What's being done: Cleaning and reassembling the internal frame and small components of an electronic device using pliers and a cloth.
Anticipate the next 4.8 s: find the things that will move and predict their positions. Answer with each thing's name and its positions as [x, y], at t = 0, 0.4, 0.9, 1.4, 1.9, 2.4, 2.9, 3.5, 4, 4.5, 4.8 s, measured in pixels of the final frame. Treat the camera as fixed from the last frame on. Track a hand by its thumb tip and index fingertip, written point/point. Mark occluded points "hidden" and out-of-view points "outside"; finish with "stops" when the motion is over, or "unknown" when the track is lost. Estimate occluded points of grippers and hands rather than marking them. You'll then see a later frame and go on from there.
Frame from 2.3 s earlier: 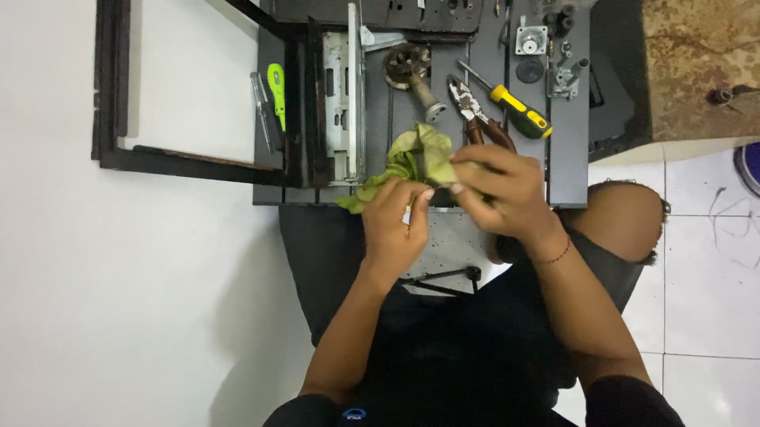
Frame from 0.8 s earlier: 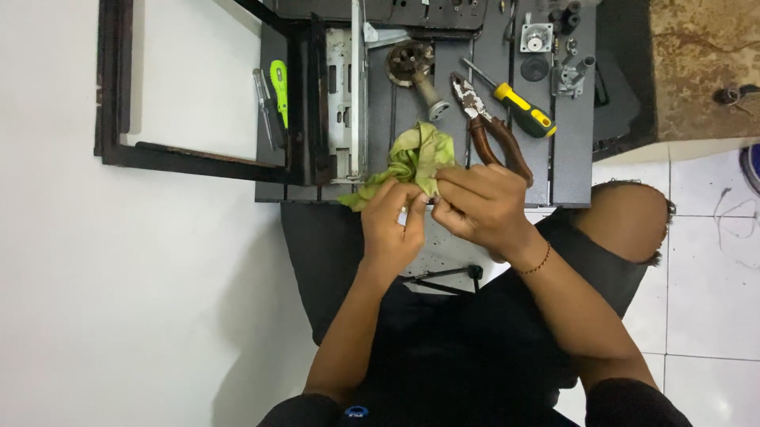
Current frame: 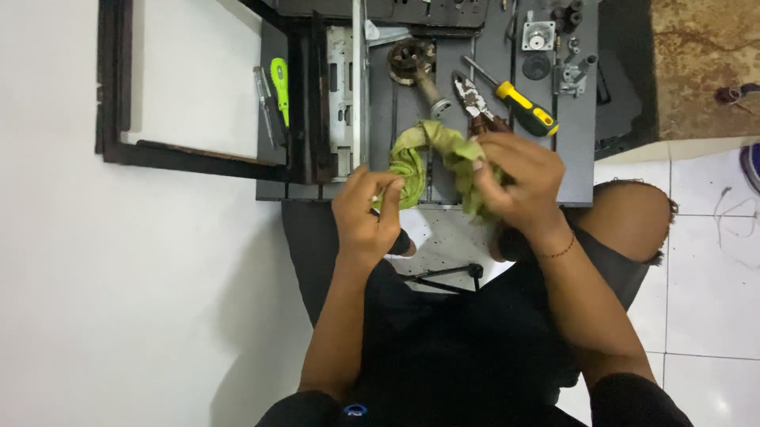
green cloth: [437, 152] [423, 158] [423, 158] [429, 170] [434, 170] [434, 181] [432, 164] [437, 156] [427, 162] [447, 164] [425, 161]
small white plastic pin: [376, 198] [403, 203] [397, 201] [395, 194] [398, 190] [381, 185] [417, 197] [410, 198] [403, 199] [379, 195] [395, 200]
left hand: [406, 180]/[407, 188] [424, 185]/[426, 193] [436, 187]/[434, 183] [428, 182]/[428, 181] [429, 173]/[427, 172] [423, 171]/[420, 169] [435, 186]/[439, 182] [427, 184]/[432, 185] [429, 185]/[436, 188] [412, 181]/[416, 181] [427, 183]/[429, 187]
right hand: [472, 161]/[468, 158] [442, 182]/[429, 181] [446, 181]/[439, 186] [445, 190]/[435, 198] [448, 188]/[442, 199] [454, 179]/[449, 181] [450, 173]/[445, 165] [456, 170]/[452, 163] [444, 186]/[443, 182] [469, 169]/[468, 160] [442, 180]/[433, 175]

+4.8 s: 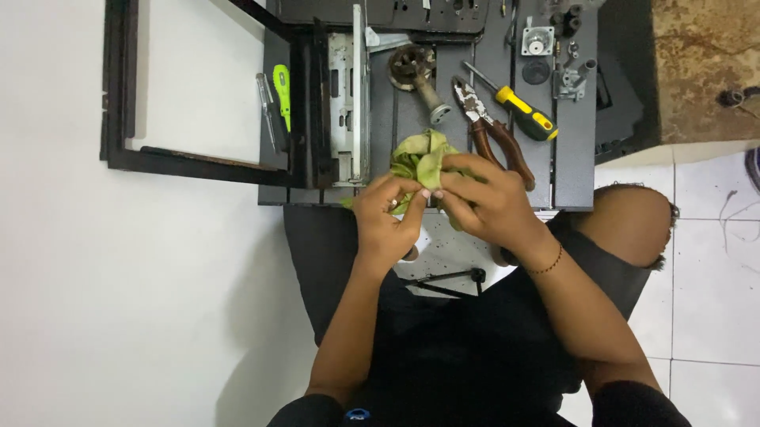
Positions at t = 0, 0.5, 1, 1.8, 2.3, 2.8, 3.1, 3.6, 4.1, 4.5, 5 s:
small white plastic pin: [394, 203] [398, 202] [370, 205] [401, 204] [397, 207] [394, 208] [397, 208] [391, 209] [399, 212] stops
left hand: [426, 186]/[428, 190] [428, 189]/[430, 192] [404, 180]/[407, 183] [429, 187]/[432, 195] [426, 191]/[432, 195] [425, 189]/[429, 195] [427, 189]/[430, 198] [419, 187]/[423, 190] [427, 191]/[433, 197] stops
right hand: [441, 182]/[432, 177] [445, 181]/[439, 183] [458, 164]/[456, 161] [444, 183]/[442, 186] [452, 183]/[456, 178] [448, 177]/[434, 182] [445, 178]/[438, 187] [454, 183]/[438, 182] [450, 183]/[437, 189] [452, 184]/[445, 197] [456, 179]/[451, 192]

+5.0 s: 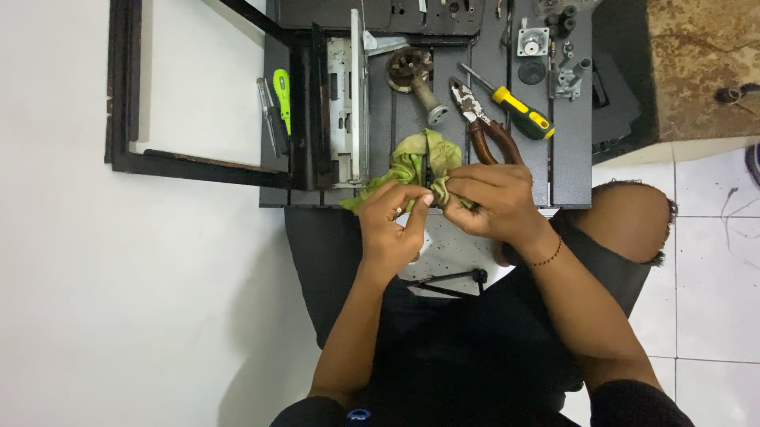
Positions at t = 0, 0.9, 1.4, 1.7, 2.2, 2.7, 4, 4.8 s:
green cloth: [423, 164] [422, 164] [424, 163] [436, 164] [419, 166] [421, 166] [435, 178] [436, 181]
left hand: [426, 189]/[433, 193] [434, 198]/[432, 195] [429, 197]/[432, 204] [417, 196]/[418, 201] [420, 200]/[424, 205] [427, 199]/[431, 207] [424, 188]/[426, 191] [434, 188]/[438, 194]
right hand: [452, 179]/[447, 192] [459, 185]/[449, 198] [454, 185]/[449, 200] [471, 175]/[462, 180] [446, 191]/[429, 194] [448, 193]/[439, 195] [466, 171]/[460, 168] [462, 174]/[458, 170]

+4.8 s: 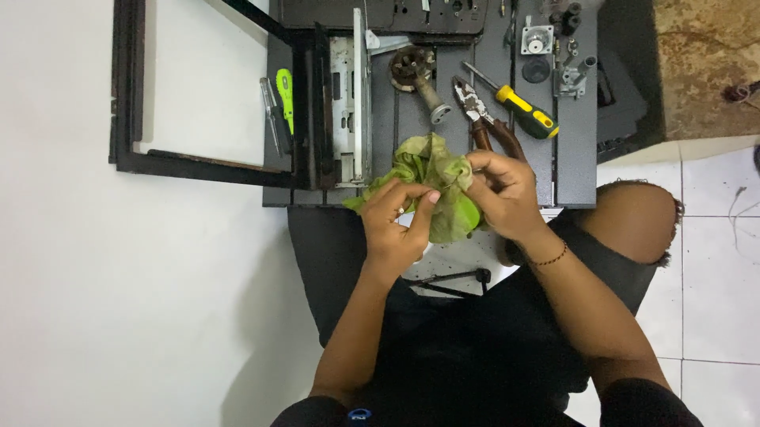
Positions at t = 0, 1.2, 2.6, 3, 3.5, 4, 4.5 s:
small white plastic pin: [400, 211] [396, 205] [403, 200] [415, 206] [420, 206] [416, 205] [414, 204]
right hand: [463, 174]/[459, 171] [453, 176]/[449, 172] [443, 182]/[437, 174] [455, 176]/[449, 179] [450, 172]/[446, 173] [451, 176]/[450, 168] [452, 175]/[443, 178]

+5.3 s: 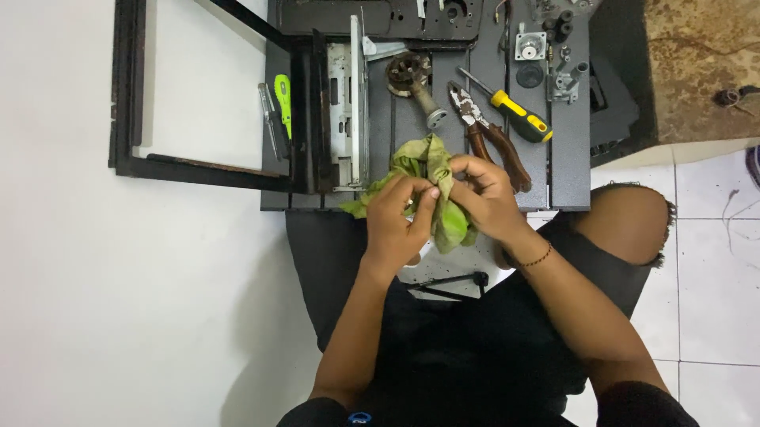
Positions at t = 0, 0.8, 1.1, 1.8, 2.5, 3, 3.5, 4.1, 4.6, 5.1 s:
small white plastic pin: [410, 203] [418, 207] [408, 204] [421, 199] stops
left hand: [435, 190]/[436, 194] [434, 196]/[440, 208] [430, 190]/[437, 196] [435, 185]/[442, 192] [435, 180]/[443, 195] [435, 185]/[441, 199] [443, 187]/[450, 198] [450, 192]/[450, 185] [447, 184]/[453, 193] [433, 183]/[442, 193]
right hand: [446, 179]/[442, 177] [456, 168]/[452, 172] [467, 155]/[463, 153] [452, 182]/[446, 177] [454, 182]/[444, 172] [452, 183]/[444, 178] [458, 177]/[450, 178] [473, 167]/[464, 163] [462, 175]/[451, 170] [452, 178]/[441, 171]

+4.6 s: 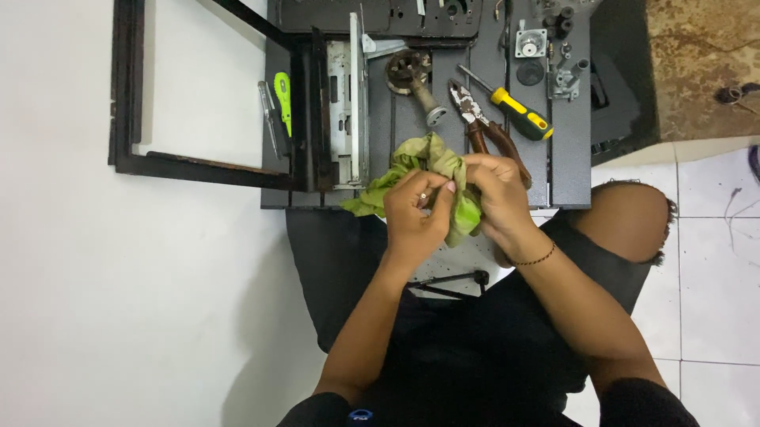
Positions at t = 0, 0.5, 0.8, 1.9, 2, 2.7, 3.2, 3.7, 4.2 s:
small white plastic pin: [423, 196] [425, 199] [430, 198] [389, 197] [390, 195] [415, 192] [426, 179] [434, 180] [434, 182]
small thin metal spring: hidden hidden hidden hidden hidden [443, 172] [459, 163] [450, 165] [451, 166]
left hand: [448, 183]/[454, 192] [434, 182]/[443, 192] [444, 185]/[452, 194] [421, 182]/[421, 184] [421, 180]/[421, 181] [440, 174]/[443, 174] [426, 186]/[441, 165] [436, 184]/[443, 168] [435, 187]/[445, 171]
right hand: [463, 174]/[452, 169] [453, 177]/[442, 170] [469, 169]/[456, 164] [445, 149]/[442, 137] [428, 155]/[426, 146] [447, 169]/[449, 158] [467, 155]/[468, 151] [461, 161]/[463, 156] [460, 161]/[462, 157]

